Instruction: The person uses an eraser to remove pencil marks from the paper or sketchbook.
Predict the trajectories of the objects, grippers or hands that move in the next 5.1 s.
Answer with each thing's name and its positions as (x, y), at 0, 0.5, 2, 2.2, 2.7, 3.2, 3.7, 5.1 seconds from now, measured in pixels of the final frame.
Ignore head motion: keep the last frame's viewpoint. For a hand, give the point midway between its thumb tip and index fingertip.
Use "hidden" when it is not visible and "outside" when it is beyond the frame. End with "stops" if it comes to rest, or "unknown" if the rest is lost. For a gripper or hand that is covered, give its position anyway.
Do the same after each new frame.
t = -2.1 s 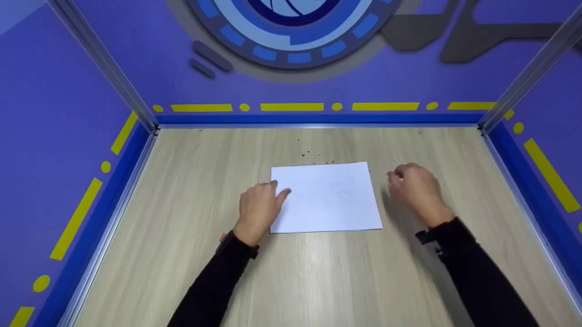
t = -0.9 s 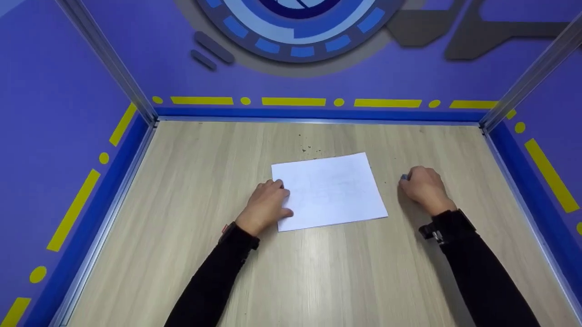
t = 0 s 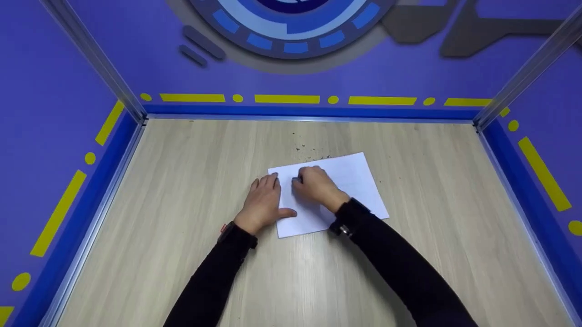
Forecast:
small dark eraser: (296, 180) (293, 178) (290, 177) (298, 173) (355, 165) (298, 174) (318, 168) (306, 168)
right hand: (302, 187) (298, 187) (294, 185) (303, 182) (358, 174) (302, 182) (322, 177) (310, 178)

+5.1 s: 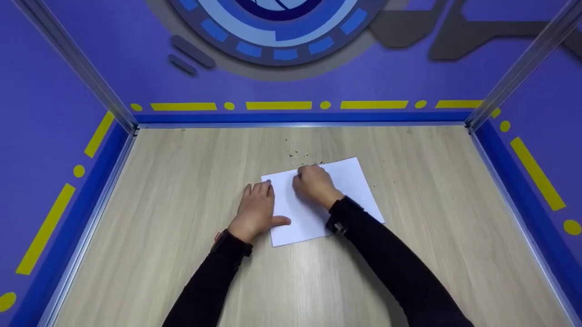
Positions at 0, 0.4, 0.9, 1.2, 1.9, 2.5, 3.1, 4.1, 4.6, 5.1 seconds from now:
small dark eraser: (299, 174) (353, 165) (333, 172) (290, 185) (352, 174) (332, 179) (285, 188) (350, 176) (287, 188) (329, 179)
right hand: (304, 184) (352, 173) (334, 179) (296, 192) (352, 183) (331, 188) (290, 198) (350, 186) (291, 196) (332, 189)

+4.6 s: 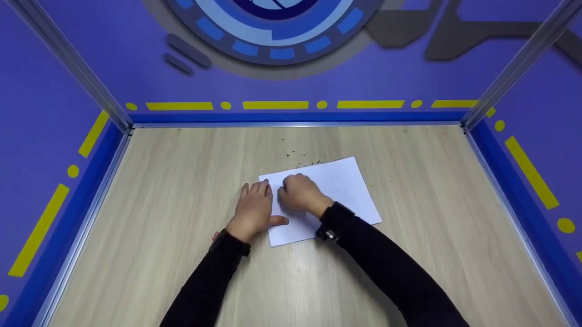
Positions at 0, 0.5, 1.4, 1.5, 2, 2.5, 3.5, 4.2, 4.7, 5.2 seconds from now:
small dark eraser: (284, 187) (325, 178) (306, 185) (294, 188) (286, 190) (355, 178) (281, 194) (347, 180) (352, 179) (293, 190)
right hand: (288, 196) (329, 188) (309, 194) (297, 197) (291, 201) (357, 188) (288, 202) (348, 190) (353, 189) (295, 199)

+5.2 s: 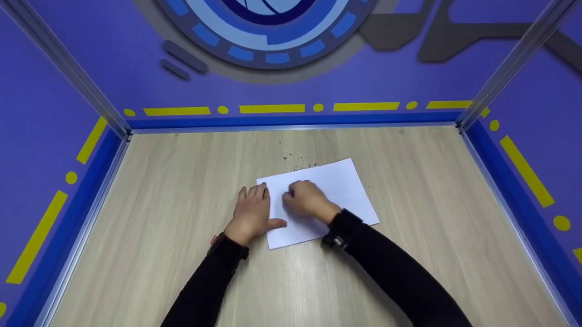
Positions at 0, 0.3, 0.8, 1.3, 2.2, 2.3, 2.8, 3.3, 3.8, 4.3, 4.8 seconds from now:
small dark eraser: (291, 193) (278, 193) (329, 182) (351, 181) (281, 200) (276, 201) (307, 191) (358, 184) (330, 190) (276, 201) (322, 189)
right hand: (293, 201) (282, 203) (333, 192) (354, 189) (286, 208) (282, 209) (312, 202) (362, 192) (332, 199) (282, 208) (323, 198)

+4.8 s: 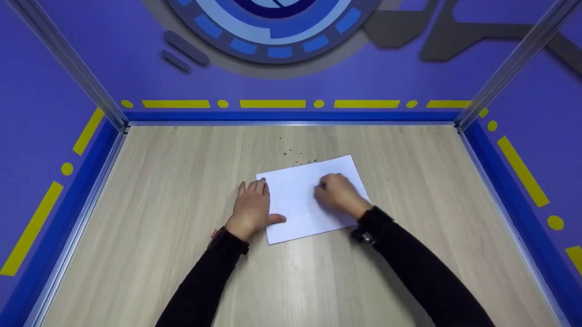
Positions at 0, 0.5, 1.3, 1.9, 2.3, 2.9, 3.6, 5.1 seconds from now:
small dark eraser: (322, 185) (358, 183) (296, 193) (277, 198) (304, 192) (358, 183) (351, 184) (351, 186)
right hand: (322, 195) (359, 191) (298, 204) (280, 209) (309, 201) (362, 192) (352, 192) (353, 194)

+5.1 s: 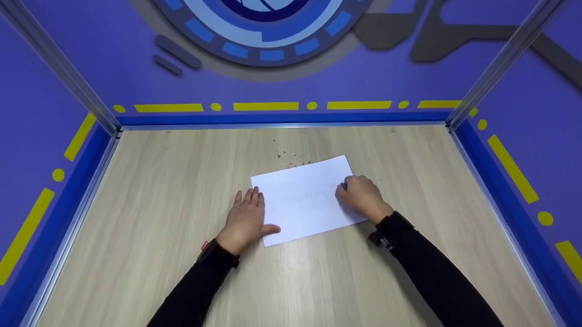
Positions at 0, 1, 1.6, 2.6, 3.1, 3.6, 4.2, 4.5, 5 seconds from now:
small dark eraser: (345, 186) (276, 199) (343, 189) (317, 191) (274, 203) (328, 191) (351, 190) (320, 197) (273, 206)
right hand: (347, 194) (281, 208) (345, 198) (318, 200) (279, 213) (332, 202) (355, 199) (321, 206) (279, 218)

